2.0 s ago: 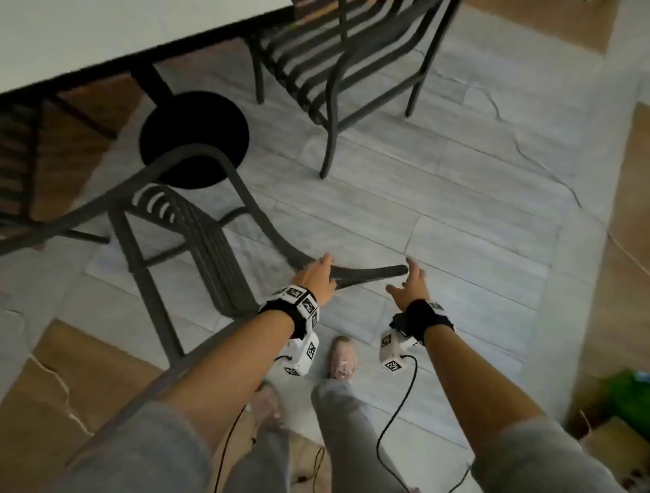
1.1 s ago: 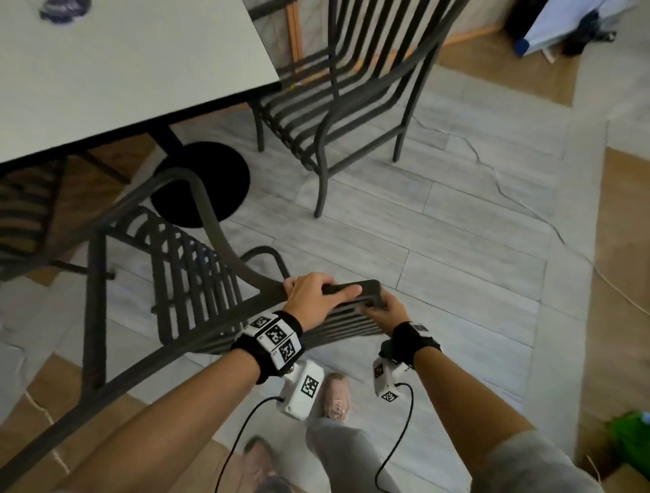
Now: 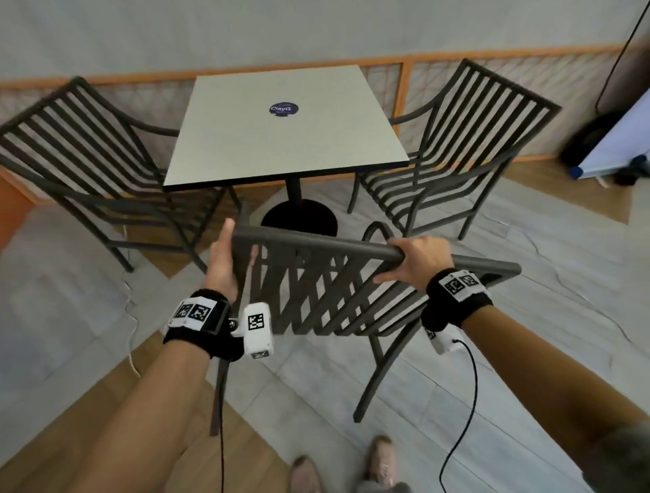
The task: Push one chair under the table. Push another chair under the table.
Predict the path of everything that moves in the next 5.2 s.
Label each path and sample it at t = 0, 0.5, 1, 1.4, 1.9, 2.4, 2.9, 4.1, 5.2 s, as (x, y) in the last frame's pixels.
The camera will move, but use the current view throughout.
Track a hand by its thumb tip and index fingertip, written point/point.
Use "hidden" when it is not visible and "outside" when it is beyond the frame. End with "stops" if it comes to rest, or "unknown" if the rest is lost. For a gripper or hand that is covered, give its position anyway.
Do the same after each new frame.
dark slatted metal armchair: (320, 305) (314, 305) (309, 308) (309, 303) (297, 269) (294, 247) (294, 248) (297, 263) (297, 263)
dark slatted metal armchair: (137, 188) (137, 188) (137, 188) (137, 188) (137, 188) (137, 188) (137, 188) (106, 170) (112, 154)
left hand: (233, 213)/(262, 231) (205, 326)/(208, 326) (228, 334)/(210, 349) (238, 345)/(238, 345) (230, 286)/(231, 289) (230, 247)/(228, 251) (209, 243)/(211, 238) (80, 202)/(95, 189) (83, 199)/(93, 192)
right hand: (372, 278)/(390, 255) (321, 330)/(326, 324) (323, 348)/(323, 342) (369, 335)/(373, 331) (346, 272)/(353, 271) (333, 237)/(343, 237) (256, 240)/(263, 239) (116, 205)/(114, 192) (168, 200)/(170, 199)

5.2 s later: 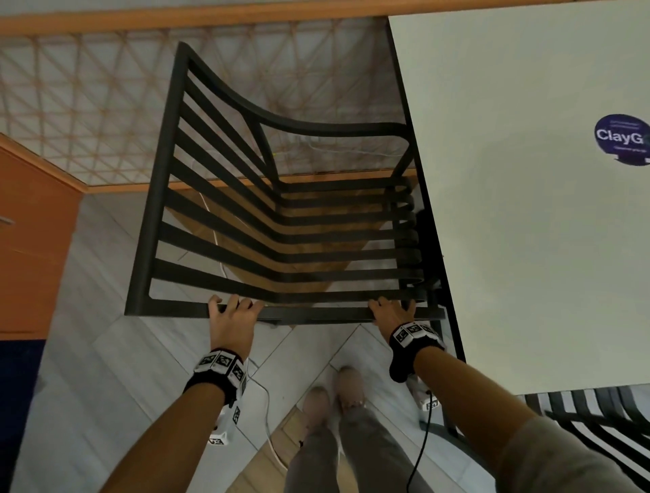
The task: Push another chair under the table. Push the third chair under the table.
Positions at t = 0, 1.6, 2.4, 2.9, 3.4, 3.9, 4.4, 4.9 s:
dark slatted metal armchair: (279, 234) (301, 252) stops

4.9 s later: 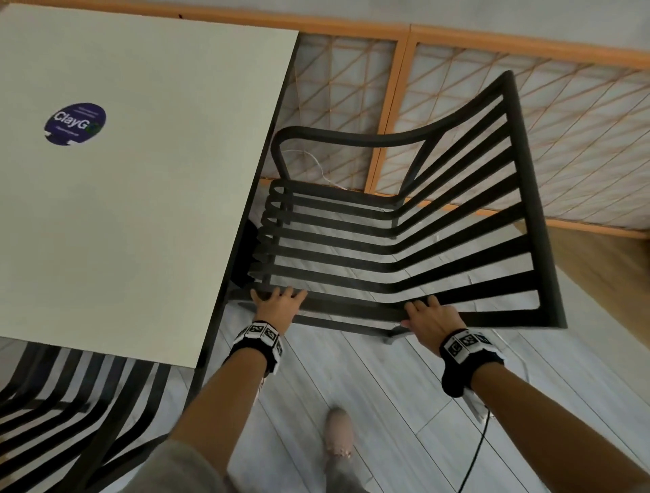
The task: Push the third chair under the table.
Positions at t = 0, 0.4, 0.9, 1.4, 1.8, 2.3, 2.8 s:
dark slatted metal armchair: (391, 254) (388, 259) (370, 265) (325, 282) stops
left hand: (284, 311)/(303, 288) (275, 323)/(301, 300) (271, 342)/(291, 309) outside outside outside outside
right hand: (403, 320)/(410, 309) (403, 336)/(409, 322) (390, 334)/(390, 310) (188, 424)/(176, 391) (85, 484)/(57, 456) outside/(81, 488) outside/(77, 487)

